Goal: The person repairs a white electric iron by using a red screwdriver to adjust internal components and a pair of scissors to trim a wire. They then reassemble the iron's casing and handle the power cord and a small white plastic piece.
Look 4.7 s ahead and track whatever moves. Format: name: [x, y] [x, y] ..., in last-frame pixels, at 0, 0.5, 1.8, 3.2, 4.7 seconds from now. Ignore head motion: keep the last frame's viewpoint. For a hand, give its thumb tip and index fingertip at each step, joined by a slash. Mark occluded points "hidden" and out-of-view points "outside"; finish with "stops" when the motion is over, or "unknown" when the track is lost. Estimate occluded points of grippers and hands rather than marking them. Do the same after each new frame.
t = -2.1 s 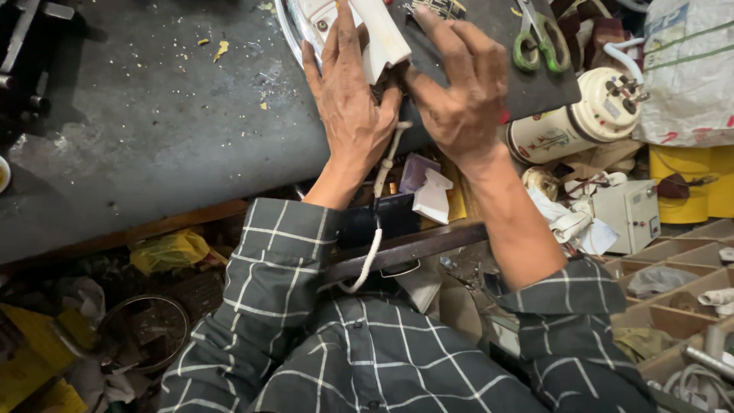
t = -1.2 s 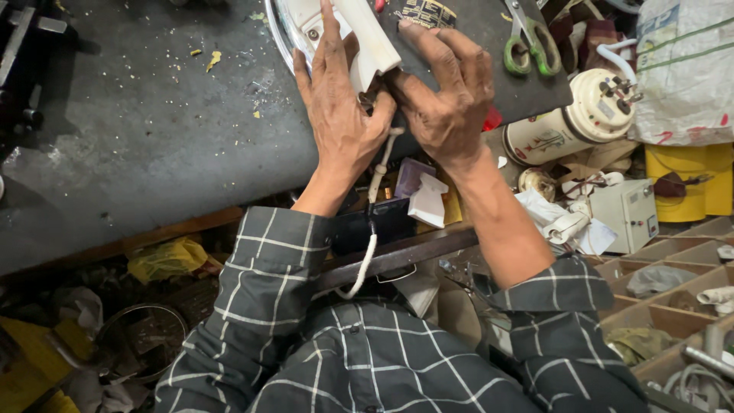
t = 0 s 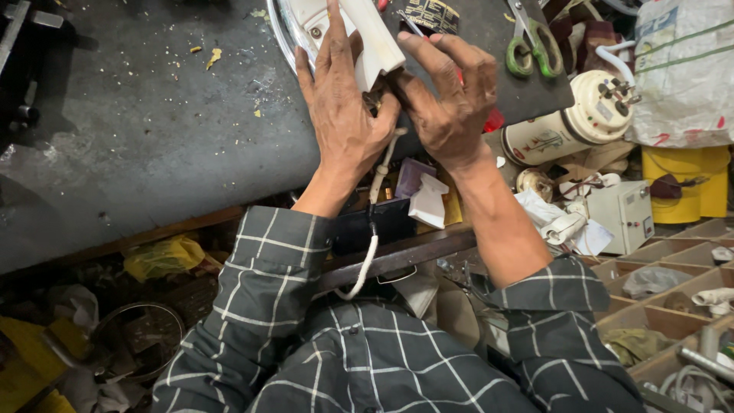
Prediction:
red screwdriver: [493, 118] [493, 118] [493, 118] [444, 145] [418, 151]
left hand: [389, 92]/[329, 11] [392, 91]/[331, 5] [391, 79]/outside [377, 90]/[317, 21] [376, 90]/[316, 18]
right hand: [396, 77]/[393, 64] [402, 75]/[391, 63] [400, 76]/[391, 57] [445, 169]/[462, 146] [424, 177]/[424, 155]

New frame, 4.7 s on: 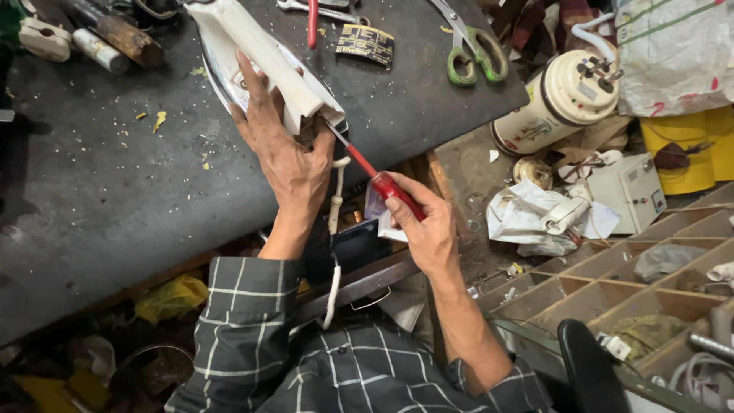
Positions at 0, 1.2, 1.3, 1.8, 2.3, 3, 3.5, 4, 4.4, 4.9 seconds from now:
red screwdriver: [375, 176] [374, 170] [376, 171] [378, 169] [380, 166] [372, 170] [377, 167] stops
left hand: [325, 122]/[242, 69] [324, 136]/[246, 70] [324, 137]/[249, 71] [326, 138]/[245, 72] [323, 134]/[244, 66] stops
right hand: [386, 200]/[387, 176] [389, 182]/[395, 173] [379, 192]/[394, 172] [379, 187]/[402, 165] [379, 182]/[405, 166] [374, 186]/[393, 169] [375, 185]/[399, 169] [380, 183]/[402, 166] [381, 176]/[406, 161] [387, 175]/[397, 168]

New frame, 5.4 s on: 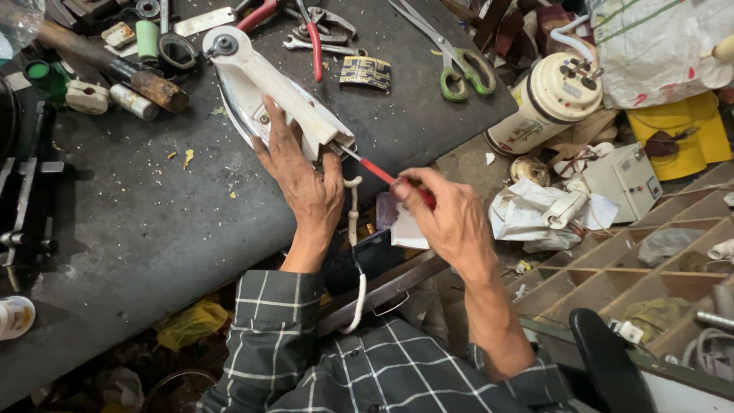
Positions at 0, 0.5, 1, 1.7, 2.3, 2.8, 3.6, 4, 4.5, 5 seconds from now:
red screwdriver: [389, 179] [390, 182] [392, 179] [388, 178] [385, 179] [383, 183] [405, 123] stops
white power cord: [353, 248] [353, 248] [353, 248] [353, 248] [353, 248] [353, 248] [353, 248] [375, 233] [385, 226] [388, 237]
right hand: [398, 189]/[407, 173] [396, 200]/[408, 174] [396, 199]/[410, 173] [400, 188]/[404, 172] [403, 187]/[387, 170] [400, 188]/[380, 172] [347, 170]/[352, 141] [344, 153]/[346, 137] [339, 164]/[345, 140] [336, 164]/[344, 145]

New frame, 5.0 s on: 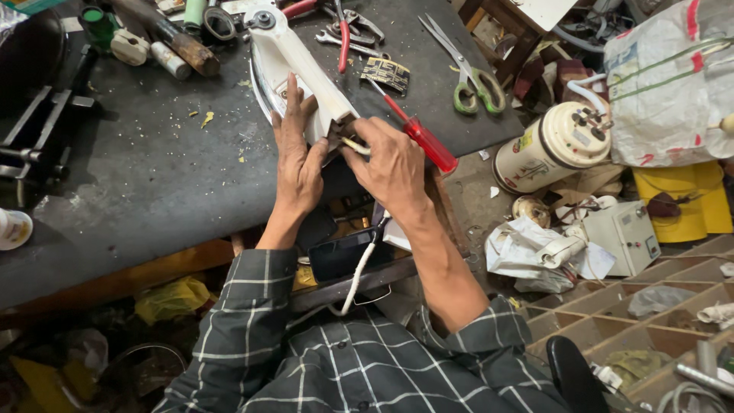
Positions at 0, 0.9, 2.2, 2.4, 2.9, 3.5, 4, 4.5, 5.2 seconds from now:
green-handled scissors: [467, 70] [467, 70] [467, 70] [467, 70] [467, 70] [467, 70] [467, 69] [487, 119] [433, 155]
white power cord: [378, 227] [369, 216] [355, 228] [357, 228] [359, 223] [361, 224] stops
left hand: [327, 142]/[289, 82] [328, 144]/[287, 87] [351, 163]/[305, 90] [351, 161]/[304, 89] [352, 174]/[279, 122] [349, 169]/[287, 135] [347, 163]/[287, 137] stops
right hand: [342, 150]/[351, 133] [379, 164]/[374, 145] [369, 151]/[370, 133] [357, 149]/[362, 135] [356, 159]/[353, 144] [443, 106]/[439, 96] [471, 97]/[479, 72] [476, 141]/[486, 92] [477, 180]/[444, 144]

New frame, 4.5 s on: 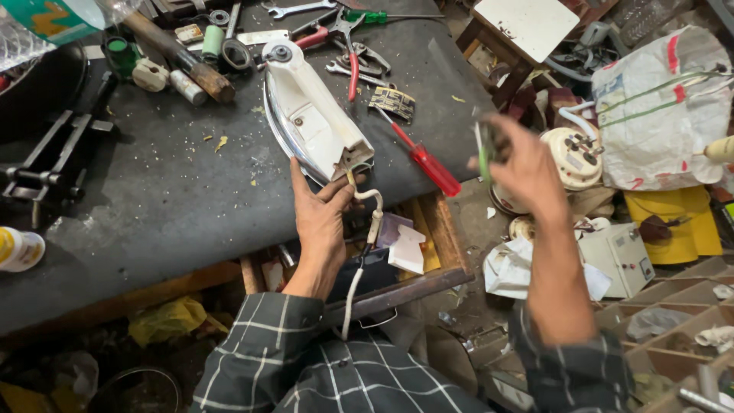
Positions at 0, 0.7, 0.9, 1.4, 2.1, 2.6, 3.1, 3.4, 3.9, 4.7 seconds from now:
green-handled scissors: [485, 147] [435, 179] [423, 173] [401, 164] [398, 162] [483, 123] [452, 112] [456, 118] stops
white power cord: [369, 245] [370, 246] [371, 246] [371, 245] [371, 247] [365, 246] [361, 245] [360, 244] [392, 229] [401, 224]
left hand: [350, 188]/[293, 161] [349, 188]/[294, 159] [349, 189]/[293, 159] [348, 189]/[293, 159] [348, 189]/[293, 160] [346, 188]/[292, 163] [347, 194]/[292, 161] [350, 196]/[290, 157] [363, 178]/[306, 124] [364, 179]/[294, 114]
right hand: [475, 167]/[484, 121] [477, 204]/[445, 170] [467, 196]/[432, 160] [440, 186]/[408, 151] [443, 170]/[404, 150] [458, 133]/[481, 87] [462, 137]/[464, 103] [371, 203]/[369, 179] [372, 175]/[376, 159] [395, 195]/[394, 172]

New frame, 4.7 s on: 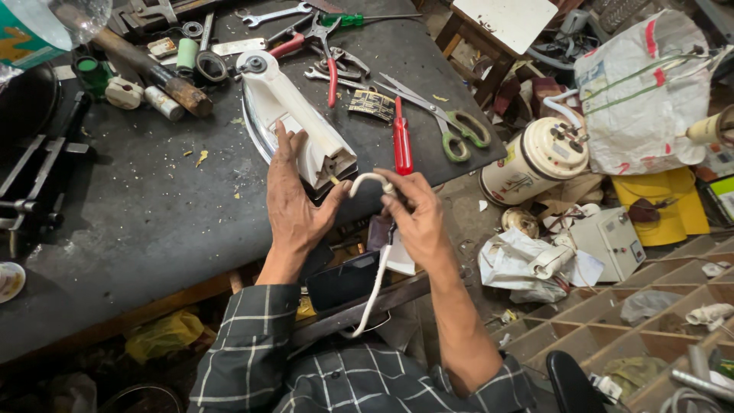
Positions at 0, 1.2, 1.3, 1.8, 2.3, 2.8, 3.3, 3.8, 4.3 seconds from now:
white power cord: [391, 227] [410, 211] [419, 211] [423, 211] [429, 226] [403, 234] [381, 237] [393, 255] [395, 248]
left hand: [351, 184]/[274, 124] [353, 188]/[293, 127] [351, 180]/[290, 124] [372, 193]/[348, 156] [362, 181]/[346, 141] [358, 183]/[339, 134] [354, 180]/[329, 130] [384, 228]/[425, 192] [399, 223]/[375, 211]
right hand: [384, 198]/[381, 175] [377, 162]/[379, 142] [385, 160]/[385, 141] [401, 175]/[409, 156] [400, 186]/[405, 170] [407, 240]/[406, 204] [378, 308]/[382, 268] [405, 244]/[395, 229] [392, 260]/[380, 255]

